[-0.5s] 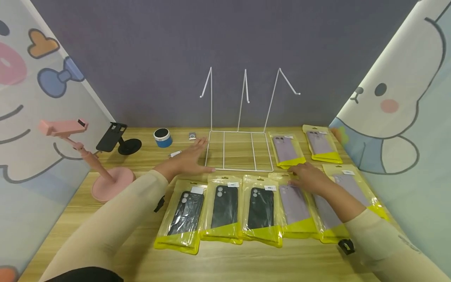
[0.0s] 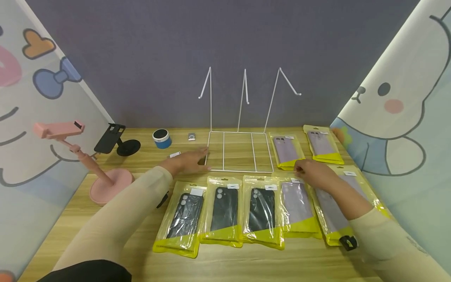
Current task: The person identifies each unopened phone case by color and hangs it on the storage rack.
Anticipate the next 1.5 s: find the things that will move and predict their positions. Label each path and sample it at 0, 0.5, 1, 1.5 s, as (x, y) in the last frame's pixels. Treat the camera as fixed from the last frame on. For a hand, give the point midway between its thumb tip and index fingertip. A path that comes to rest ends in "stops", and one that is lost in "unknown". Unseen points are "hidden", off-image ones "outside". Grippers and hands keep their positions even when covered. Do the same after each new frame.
purple phone case in yellow packet: (297, 205) (299, 190) (298, 144) (290, 118)
right hand: (299, 177) (309, 162) (319, 123) (306, 89)

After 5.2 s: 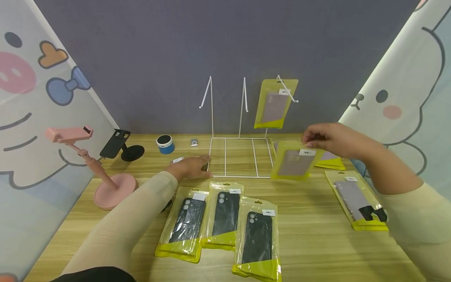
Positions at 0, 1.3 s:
purple phone case in yellow packet: (295, 161) (282, 120)
right hand: (309, 145) (292, 87)

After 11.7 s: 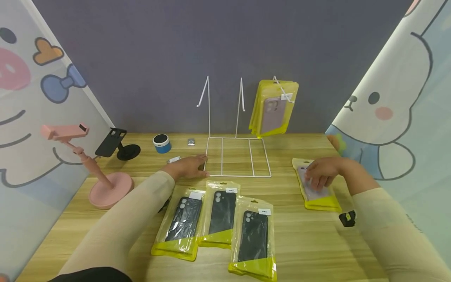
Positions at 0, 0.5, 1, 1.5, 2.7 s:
purple phone case in yellow packet: (315, 184) (314, 188) (311, 187) (291, 154) (276, 115)
right hand: (310, 178) (310, 165) (311, 160) (306, 135) (293, 90)

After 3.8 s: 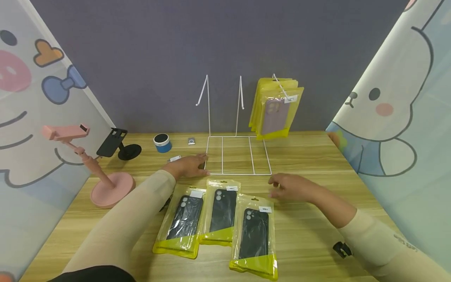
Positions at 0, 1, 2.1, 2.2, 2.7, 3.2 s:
black phone case in yellow packet: (254, 235) (257, 197) (207, 137) (206, 133) (209, 119) (211, 105)
right hand: (270, 192) (268, 174) (210, 108) (209, 106) (212, 93) (216, 78)

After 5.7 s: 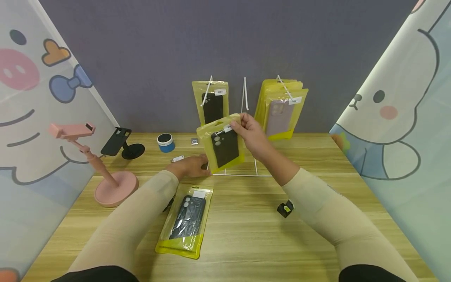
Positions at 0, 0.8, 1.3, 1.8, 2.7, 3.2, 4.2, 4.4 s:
black phone case in yellow packet: (223, 145) (212, 123) (212, 108) stops
black phone case in yellow packet: (186, 219) (186, 219) (186, 219) (186, 219) (186, 219) (192, 215) (232, 139) (228, 134)
right hand: (230, 122) (218, 97) (221, 87) (223, 97) (208, 190) (216, 195) (237, 113) (229, 106)

